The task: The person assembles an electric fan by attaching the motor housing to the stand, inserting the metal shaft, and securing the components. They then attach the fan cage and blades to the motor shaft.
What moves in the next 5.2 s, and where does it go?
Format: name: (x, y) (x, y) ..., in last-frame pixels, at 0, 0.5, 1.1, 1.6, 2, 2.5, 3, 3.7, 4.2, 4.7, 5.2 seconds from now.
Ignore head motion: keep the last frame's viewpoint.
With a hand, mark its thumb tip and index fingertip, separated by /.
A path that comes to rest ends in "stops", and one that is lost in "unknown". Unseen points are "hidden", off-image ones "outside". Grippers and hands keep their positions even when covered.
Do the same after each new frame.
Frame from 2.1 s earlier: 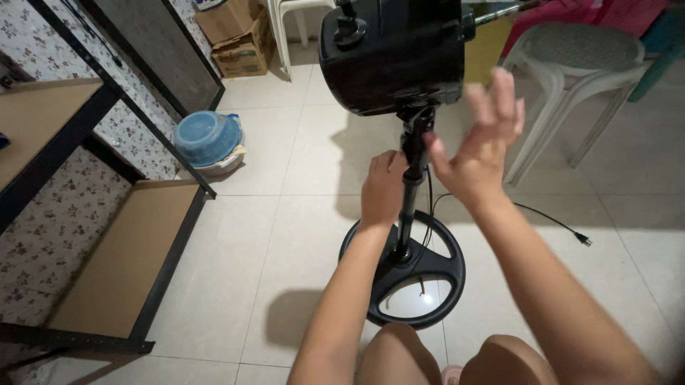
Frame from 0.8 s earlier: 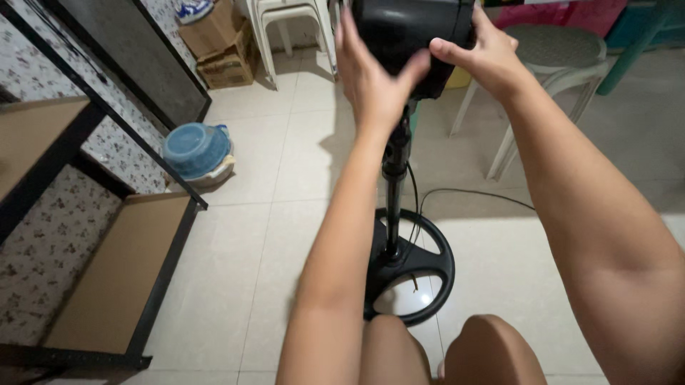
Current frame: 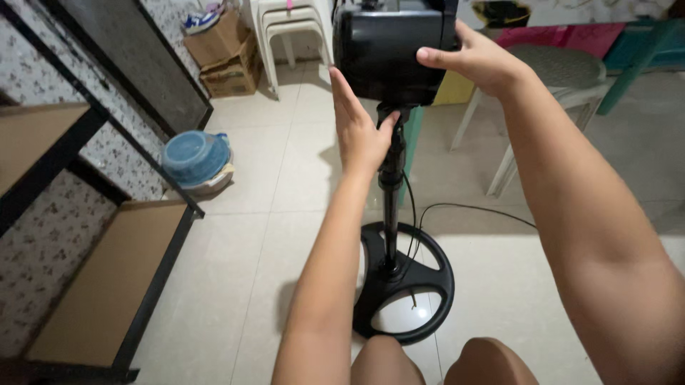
black pedestal fan (motor housing on stand): (398, 109) (401, 126) (401, 120) (397, 120) (398, 127) (400, 129) (402, 130) (400, 122) (407, 124) stops
left hand: (398, 111)/(336, 67) (383, 162)/(395, 188) (389, 171)/(379, 165) (387, 159)/(391, 180) (387, 171)/(385, 182) (390, 176)/(379, 171) (389, 173)/(378, 173) (401, 151)/(380, 162) (387, 156)/(387, 160) (389, 160)/(384, 161) (386, 169)/(385, 166)
right hand: (423, 59)/(428, 23) (399, 153)/(419, 141) (396, 156)/(410, 136) (381, 141)/(388, 130) (381, 150)/(391, 136) (384, 152)/(393, 139) (387, 150)/(400, 139) (384, 155)/(378, 163) (397, 161)/(388, 162) (397, 167)/(383, 161) (397, 178)/(387, 167)

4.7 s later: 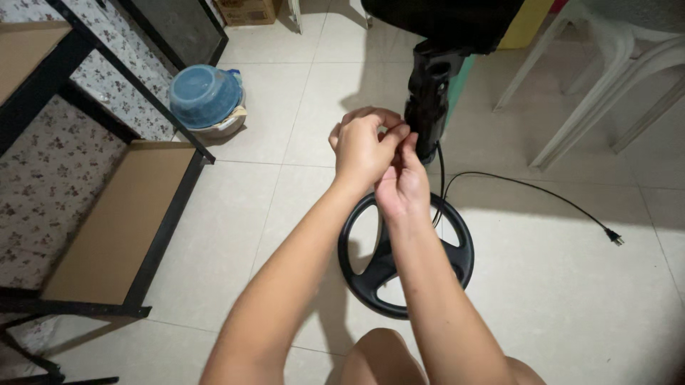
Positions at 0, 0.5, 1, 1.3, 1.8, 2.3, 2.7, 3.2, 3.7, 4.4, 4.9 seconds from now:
black pedestal fan (motor housing on stand): (432, 81) (436, 88) (428, 86) (427, 78) (438, 110) (423, 167) (427, 188) (418, 189) (411, 184) (408, 190) (408, 190)
left hand: (405, 128)/(399, 128) (400, 140)/(399, 136) (370, 123)/(368, 133) (368, 118)/(361, 128) (383, 107)/(370, 122) (392, 127)/(394, 143) (391, 135)/(393, 146) (387, 122)/(376, 126) (369, 95)/(360, 89) (391, 137)/(394, 150) outside
right hand: (415, 135)/(399, 126) (414, 149)/(403, 134) (384, 133)/(371, 140) (378, 124)/(369, 130) (388, 130)/(378, 124) (398, 140)/(390, 142) (402, 149)/(395, 154) (386, 146)/(383, 139) (370, 125)/(364, 123) (413, 130)/(409, 138) outside

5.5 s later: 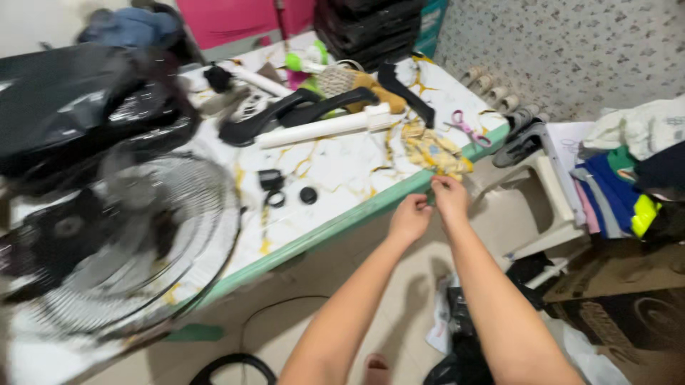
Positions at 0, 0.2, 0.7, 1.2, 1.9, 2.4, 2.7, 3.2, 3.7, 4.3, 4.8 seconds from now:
black pedestal fan (motor housing on stand): (233, 370) (233, 370) (233, 370) (233, 370) outside outside outside outside outside outside outside
yellow patterned cloth: (432, 149) (432, 149) (371, 255) outside outside outside outside outside outside outside outside
left hand: (426, 207)/(421, 199) (419, 201)/(417, 196) (367, 239)/(362, 232) outside outside outside outside outside outside outside outside
right hand: (431, 181)/(431, 176) (424, 174)/(425, 165) (372, 239)/(369, 223) outside outside outside outside outside outside outside outside

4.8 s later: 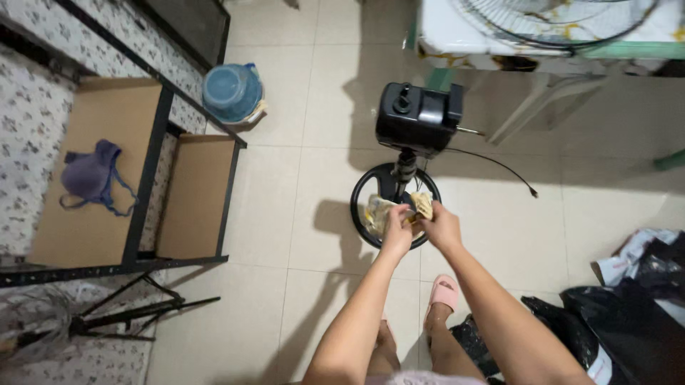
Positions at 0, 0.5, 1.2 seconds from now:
yellow patterned cloth: (394, 211) (553, 206) outside
left hand: (413, 223)/(410, 209) (537, 202)/(522, 187) outside
right hand: (418, 217)/(425, 207) (600, 221)/(642, 177) outside

